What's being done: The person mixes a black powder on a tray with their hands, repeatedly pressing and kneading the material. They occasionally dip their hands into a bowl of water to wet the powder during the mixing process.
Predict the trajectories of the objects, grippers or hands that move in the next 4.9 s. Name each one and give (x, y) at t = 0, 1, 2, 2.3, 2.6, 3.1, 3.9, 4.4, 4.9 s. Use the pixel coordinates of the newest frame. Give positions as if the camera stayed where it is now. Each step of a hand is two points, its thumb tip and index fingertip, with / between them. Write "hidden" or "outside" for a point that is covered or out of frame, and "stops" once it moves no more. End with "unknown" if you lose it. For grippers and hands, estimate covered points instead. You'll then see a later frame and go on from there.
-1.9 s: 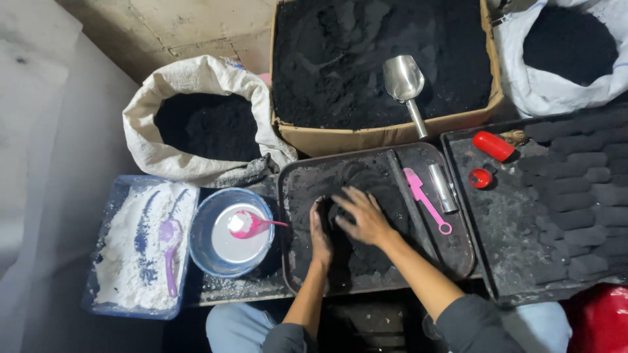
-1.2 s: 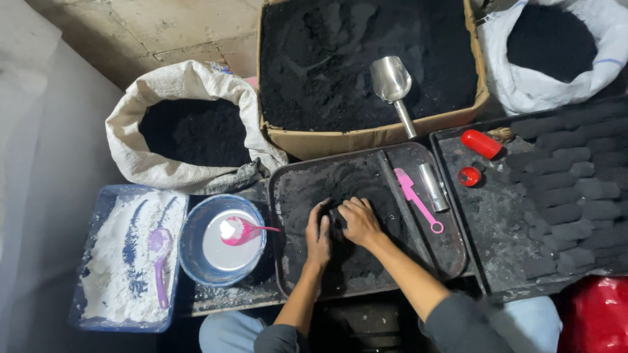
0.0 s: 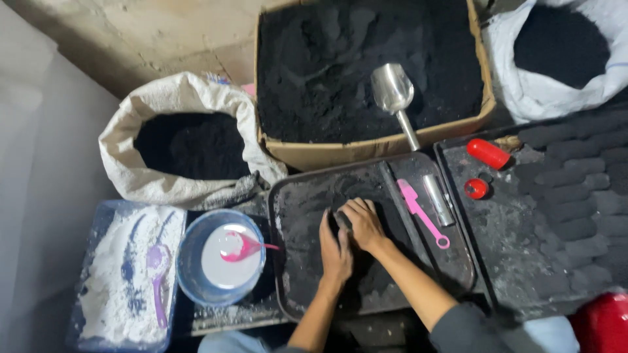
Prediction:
left hand: (340, 231)/(328, 212) (341, 224)/(345, 208) (330, 219)/(339, 230) (334, 219)/(340, 215) (332, 219)/(336, 207) (336, 222)/(342, 209) (333, 221)/(337, 206) (343, 223)/(345, 205) (354, 229)/(341, 212)
right hand: (340, 224)/(339, 214) (348, 233)/(348, 226) (351, 245)/(347, 225) (348, 227)/(345, 219) (345, 216)/(352, 223) (346, 217)/(342, 201) (344, 217)/(346, 217) (340, 287)/(371, 229) (350, 236)/(346, 212)

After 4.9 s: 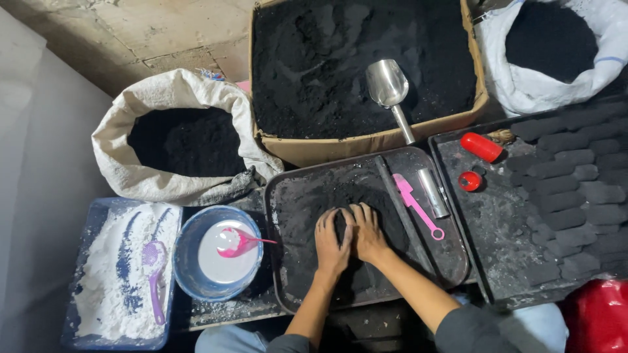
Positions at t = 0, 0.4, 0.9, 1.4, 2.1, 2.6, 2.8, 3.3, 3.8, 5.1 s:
left hand: (351, 226)/(337, 209) (335, 214)/(331, 207) (327, 229)/(323, 213) (320, 217)/(326, 204) (314, 209)/(310, 195) (331, 213)/(335, 201) (332, 212)/(334, 214) (338, 207)/(337, 205) (332, 211)/(328, 209) (322, 233)/(317, 214)
right hand: (347, 233)/(342, 210) (346, 230)/(342, 218) (348, 199)/(337, 189) (339, 238)/(338, 227) (359, 239)/(377, 213) (342, 218)/(341, 205) (340, 207)/(343, 214) (359, 220)/(355, 207) (354, 217)/(352, 215) (340, 243)/(336, 213)

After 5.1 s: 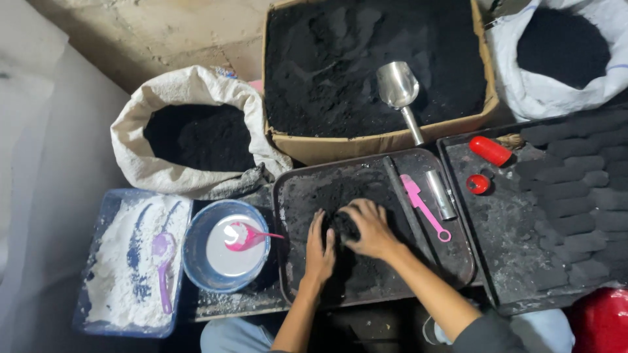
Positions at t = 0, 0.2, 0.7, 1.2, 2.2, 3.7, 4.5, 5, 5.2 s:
left hand: (328, 230)/(324, 212) (347, 252)/(330, 233) (326, 234)/(318, 212) (337, 212)/(341, 201) (345, 232)/(337, 213) (342, 247)/(330, 223) (340, 240)/(329, 219) (341, 221)/(333, 203) (334, 218)/(328, 201)
right hand: (345, 241)/(342, 212) (355, 193)/(347, 183) (344, 251)/(339, 225) (347, 246)/(344, 231) (351, 269)/(350, 224) (345, 242)/(337, 230) (350, 243)/(347, 212) (344, 218)/(344, 213) (340, 214)/(341, 210)

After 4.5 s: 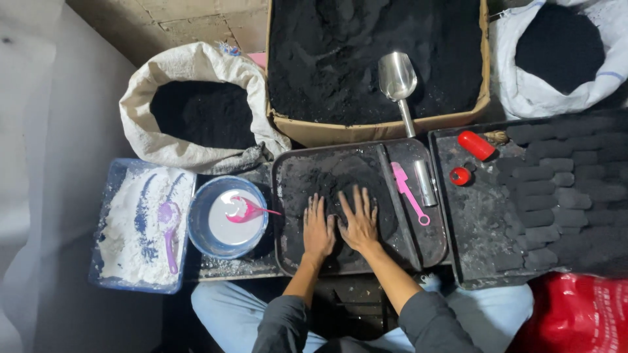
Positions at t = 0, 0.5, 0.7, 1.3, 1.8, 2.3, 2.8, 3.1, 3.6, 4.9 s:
left hand: (331, 217)/(322, 198) (333, 200)/(327, 182) (327, 196)/(323, 181) (356, 210)/(347, 182) (353, 199)/(345, 185) (342, 209)/(339, 197) (332, 208)/(331, 190) (328, 210)/(320, 192) (323, 212)/(317, 195) (325, 211)/(323, 195)
right hand: (340, 220)/(340, 193) (337, 197)/(337, 191) (333, 192)/(335, 189) (348, 236)/(357, 201) (349, 230)/(362, 202) (342, 236)/(358, 205) (335, 211)/(330, 185) (328, 213)/(320, 189) (337, 224)/(341, 200) (334, 224)/(339, 214)

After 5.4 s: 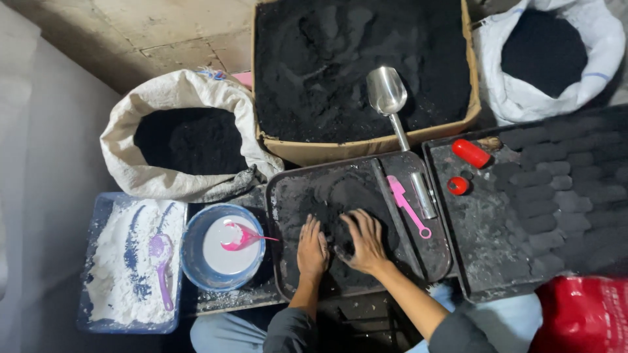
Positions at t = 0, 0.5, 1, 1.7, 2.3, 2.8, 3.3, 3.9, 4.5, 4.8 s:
right hand: (338, 250)/(342, 217) (345, 278)/(348, 226) (354, 269)/(359, 227) (359, 237)/(356, 229) (349, 234)/(354, 227) (355, 231)/(353, 228) (356, 238)/(357, 229) (358, 234)/(356, 226) (356, 232)/(354, 227) (356, 235)/(361, 234)

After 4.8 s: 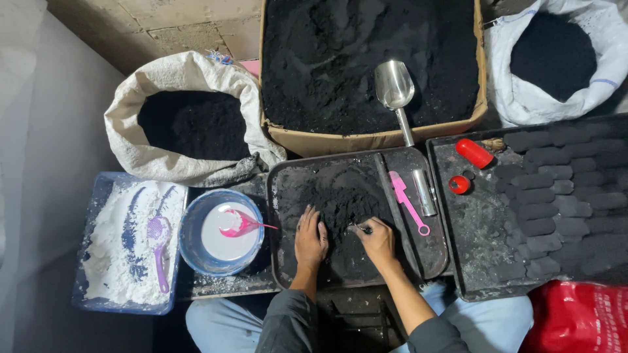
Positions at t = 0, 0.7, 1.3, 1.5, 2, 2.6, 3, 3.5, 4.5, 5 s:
right hand: (354, 228)/(359, 227) (315, 176)/(314, 167) (347, 207)/(349, 214) (346, 221)/(347, 218) (348, 210)/(348, 207) (359, 203)/(360, 200) (350, 168)/(358, 158) (344, 180)/(344, 175) (349, 228)/(344, 219) (348, 220)/(346, 210)

